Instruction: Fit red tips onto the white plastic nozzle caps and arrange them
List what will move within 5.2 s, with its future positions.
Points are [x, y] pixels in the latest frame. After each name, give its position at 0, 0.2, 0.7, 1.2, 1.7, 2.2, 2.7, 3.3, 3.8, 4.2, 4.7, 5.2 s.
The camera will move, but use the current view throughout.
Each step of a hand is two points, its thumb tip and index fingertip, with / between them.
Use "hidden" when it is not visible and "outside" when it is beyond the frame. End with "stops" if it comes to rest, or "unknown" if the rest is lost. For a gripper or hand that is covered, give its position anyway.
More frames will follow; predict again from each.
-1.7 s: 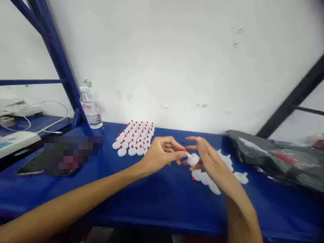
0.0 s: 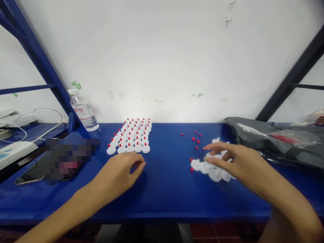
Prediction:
white nozzle cap: [195, 164] [195, 164] [191, 145] [196, 142] [184, 151] [179, 156] [180, 156] [177, 155] [151, 154] [149, 155] [146, 154] [146, 154]
small red tip: [192, 170] [192, 170] [192, 170] [181, 159] [169, 147] [172, 150] [172, 149] [171, 146] [153, 148] [149, 149] stops
left hand: [144, 164]/[144, 167] [177, 175]/[179, 172] [190, 175]/[190, 173] [191, 177]/[191, 176] [172, 149]/[170, 149] [175, 153]/[171, 153] [175, 152]/[174, 154] [175, 149]/[173, 148] [153, 150]/[155, 151] [146, 150]/[149, 152] [147, 149]/[150, 149] [158, 125]/[157, 127]
right hand: [206, 157]/[205, 152] [202, 161]/[202, 158] [197, 140]/[195, 143] [196, 134]/[193, 138] [179, 140]/[185, 133] [173, 147]/[178, 135] [173, 146]/[178, 134] [172, 142]/[175, 136] [185, 132]/[185, 134] [184, 133]/[184, 136] [183, 134]/[183, 140] [183, 134]/[182, 141]

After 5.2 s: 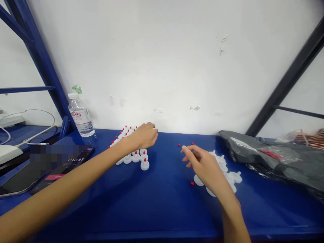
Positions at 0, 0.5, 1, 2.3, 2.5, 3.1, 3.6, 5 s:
white nozzle cap: [198, 180] [198, 180] [198, 180] [198, 180] [198, 179] [180, 166] [178, 168] [174, 155]
small red tip: hidden hidden hidden hidden hidden [174, 159] hidden [169, 146]
right hand: [183, 147]/[181, 153] [183, 148]/[181, 153] [182, 149]/[181, 156] [205, 178]/[201, 174] [202, 173]/[202, 176] [180, 156]/[177, 156] [174, 160]/[178, 144] [183, 147]/[180, 143]

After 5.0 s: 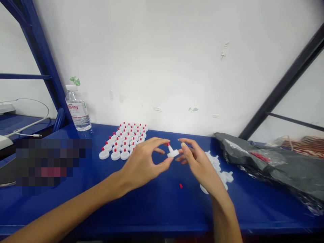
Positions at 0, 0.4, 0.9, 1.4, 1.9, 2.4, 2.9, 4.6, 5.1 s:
white nozzle cap: [173, 153] [130, 164] [134, 160] stops
small red tip: [168, 144] [130, 157] [133, 155] stops
white nozzle cap: hidden hidden [203, 175] [203, 175] [191, 162] [181, 166] [181, 168] [136, 160] [123, 161]
small red tip: [181, 186] [181, 186] [181, 186] [178, 173] [175, 162] [175, 159] [176, 160] [136, 152] [123, 154]
left hand: [169, 158]/[170, 143] [126, 166]/[130, 155] [133, 161]/[136, 152] [182, 186]/[185, 185] [176, 163]/[175, 164] [177, 157]/[177, 159] [178, 159]/[178, 158] [140, 153]/[142, 157] [121, 154]/[124, 157]
right hand: [182, 145]/[179, 142] [189, 141]/[183, 143] [195, 143]/[190, 146] [207, 171]/[207, 170] [196, 155]/[198, 162] [179, 154]/[176, 144] [178, 156]/[175, 144] [199, 142]/[185, 143] [220, 147]/[205, 146]

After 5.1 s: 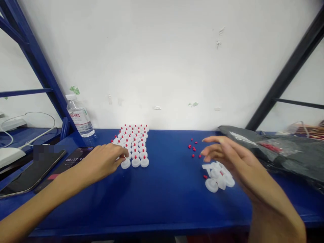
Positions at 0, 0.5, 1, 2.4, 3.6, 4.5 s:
white nozzle cap: [212, 185] [212, 185] [213, 180] [181, 165] [181, 165] [136, 159]
small red tip: [205, 177] [205, 177] hidden [173, 161] [175, 167] hidden
right hand: [219, 141]/[204, 142] [216, 185]/[214, 182] [214, 175]/[218, 179] [173, 155]/[174, 143] [169, 149]/[173, 149] [192, 139]/[188, 144]

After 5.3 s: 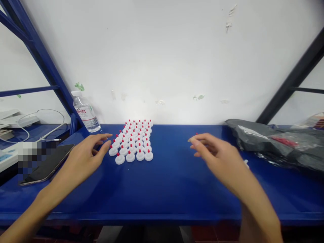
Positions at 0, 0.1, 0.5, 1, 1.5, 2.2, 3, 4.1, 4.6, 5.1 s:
white nozzle cap: hidden hidden hidden [233, 173] [232, 173] [245, 157] [202, 154] [183, 147] stops
left hand: [111, 144]/[111, 137] [112, 143]/[110, 135] [116, 142]/[119, 133] [201, 174]/[209, 173] [211, 177]/[214, 180] [218, 183]/[226, 180] [185, 169]/[192, 170] [178, 144]/[177, 141] [178, 145]/[176, 142] [179, 147]/[177, 146]
right hand: [192, 141]/[189, 144] [178, 148]/[175, 149] [190, 152]/[188, 147] [233, 183]/[227, 170] [230, 181]/[227, 171] [244, 159]/[244, 155] [202, 156]/[200, 153] [183, 152]/[181, 144] stops

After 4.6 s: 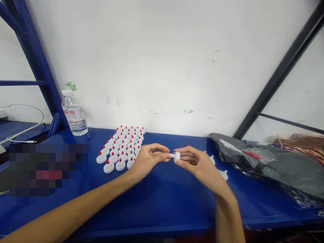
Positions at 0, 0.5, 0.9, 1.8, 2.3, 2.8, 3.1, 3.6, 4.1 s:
white nozzle cap: [176, 156] [177, 157] [178, 160] [182, 153] [182, 153] [182, 153] [181, 153] [180, 153] [178, 156]
small red tip: [169, 155] [169, 156] [171, 158] [174, 148] [173, 149] [173, 149] [173, 150] [172, 150] [170, 152]
left hand: [172, 155]/[169, 152] [172, 157]/[170, 155] [174, 159]/[173, 158] [169, 155]/[168, 145] [168, 158]/[169, 147] [170, 152]/[167, 146] [170, 157]/[167, 148] [169, 147]/[169, 149] [173, 152]/[172, 156]
right hand: [176, 160]/[174, 153] [176, 161]/[174, 153] [177, 162]/[175, 157] [183, 154]/[180, 149] [182, 154]/[180, 150] [182, 154]/[180, 150] [182, 154]/[179, 150] [181, 155]/[179, 150] [177, 159]/[176, 151]

